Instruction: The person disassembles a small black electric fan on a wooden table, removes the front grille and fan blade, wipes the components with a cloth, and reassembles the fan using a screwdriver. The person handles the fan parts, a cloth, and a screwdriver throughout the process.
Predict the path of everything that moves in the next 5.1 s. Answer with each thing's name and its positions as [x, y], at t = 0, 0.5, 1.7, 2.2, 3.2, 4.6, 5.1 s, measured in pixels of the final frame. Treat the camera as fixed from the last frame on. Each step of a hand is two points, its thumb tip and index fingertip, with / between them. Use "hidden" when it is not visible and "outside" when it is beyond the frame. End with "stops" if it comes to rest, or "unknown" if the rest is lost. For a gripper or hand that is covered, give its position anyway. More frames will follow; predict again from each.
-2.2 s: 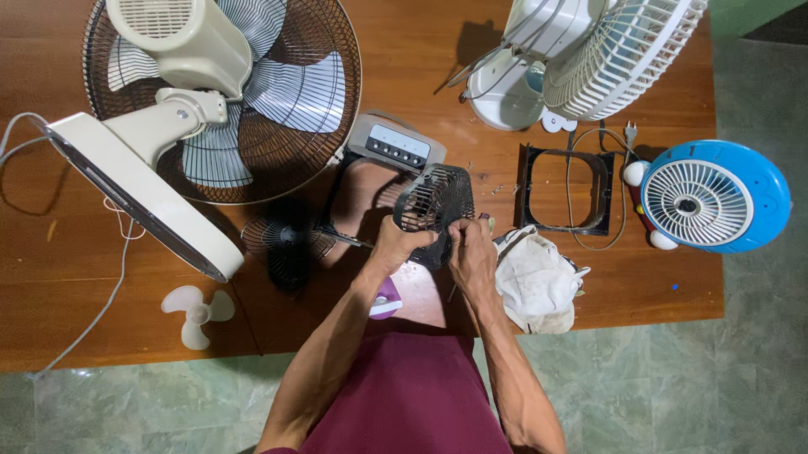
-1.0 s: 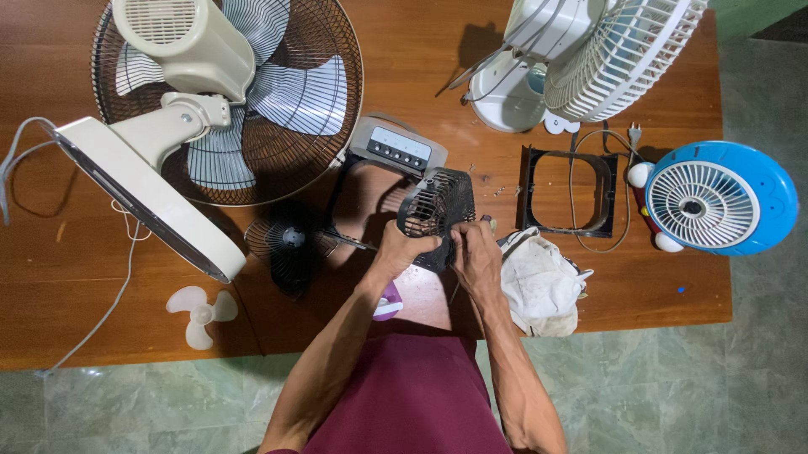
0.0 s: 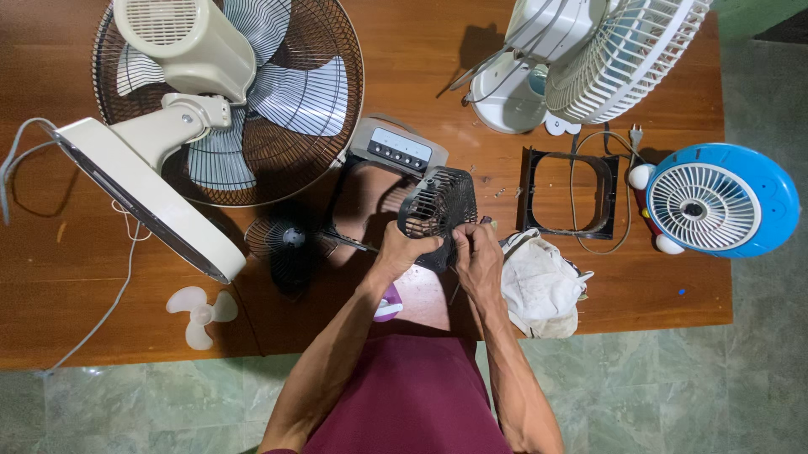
small black fan grille: [439, 214] [440, 215] [437, 217] [425, 214] [417, 204] [404, 205] [437, 190]
blue-handled screwdriver: hidden hidden [463, 281] [463, 281] [463, 281] [481, 252] [354, 247]
left hand: [438, 241]/[439, 232] [440, 243]/[441, 233] [436, 242]/[437, 232] [417, 225]/[423, 211] [409, 207]/[408, 190] [397, 208]/[398, 194] [436, 206]/[446, 196]
right hand: [457, 232]/[462, 231] [458, 230]/[464, 233] [456, 231]/[463, 236] [479, 240]/[474, 238] [498, 239]/[496, 238] [502, 289]/[503, 278] [357, 257]/[355, 243]

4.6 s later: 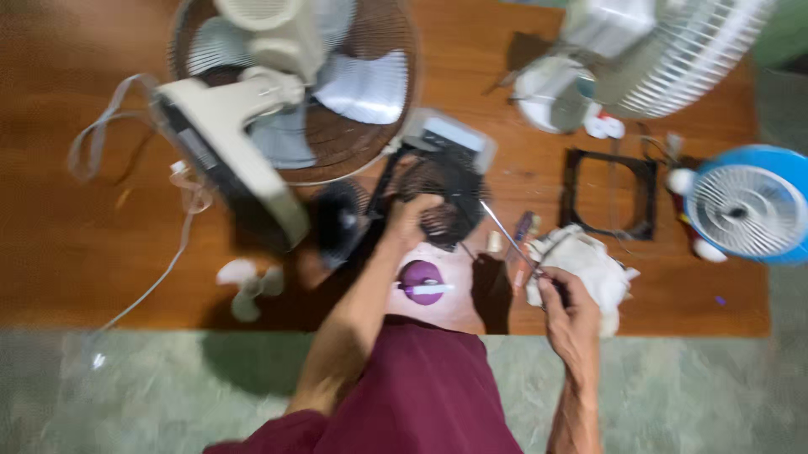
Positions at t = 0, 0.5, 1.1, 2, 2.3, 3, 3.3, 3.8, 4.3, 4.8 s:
small black fan grille: [442, 199] [472, 188] [474, 192] [474, 196] [478, 194] [463, 205] stops
blue-handled screwdriver: [518, 247] [391, 235] [388, 231] [388, 239] [397, 239] [518, 245] [528, 247] [535, 252] [538, 250] [508, 262]
left hand: [435, 201]/[436, 189] [471, 204]/[481, 195] [465, 209]/[471, 196] [462, 213]/[473, 198] [468, 209]/[482, 201] [446, 211]/[456, 195] stops
right hand: [543, 281]/[543, 271] [402, 241]/[401, 228] [396, 228]/[395, 225] [406, 236]/[403, 230] [415, 235]/[412, 228] [556, 265]/[555, 261] [559, 268]/[556, 266] [564, 272]/[563, 267] [565, 273]/[566, 264] [533, 285]/[529, 277]

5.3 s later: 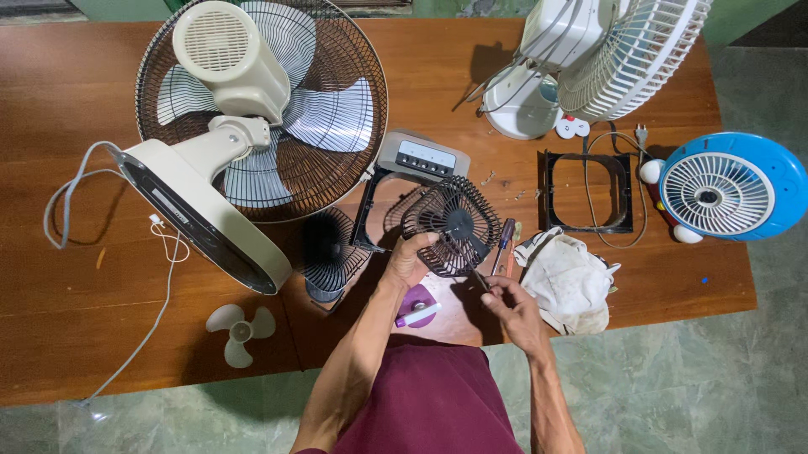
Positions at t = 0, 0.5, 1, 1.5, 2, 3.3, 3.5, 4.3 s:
blue-handled screwdriver: [482, 281] [493, 273] [477, 275] [469, 307] stops
left hand: [432, 237]/[441, 220] [420, 231]/[428, 215] [415, 230]/[430, 222] [421, 230]/[435, 226] [426, 232]/[435, 222] [440, 246]/[446, 226] stops
right hand: [485, 298]/[487, 286] [499, 292]/[492, 289] [476, 284]/[479, 289] [490, 243]/[489, 239] [483, 246]/[488, 240] [477, 231]/[478, 228] stops

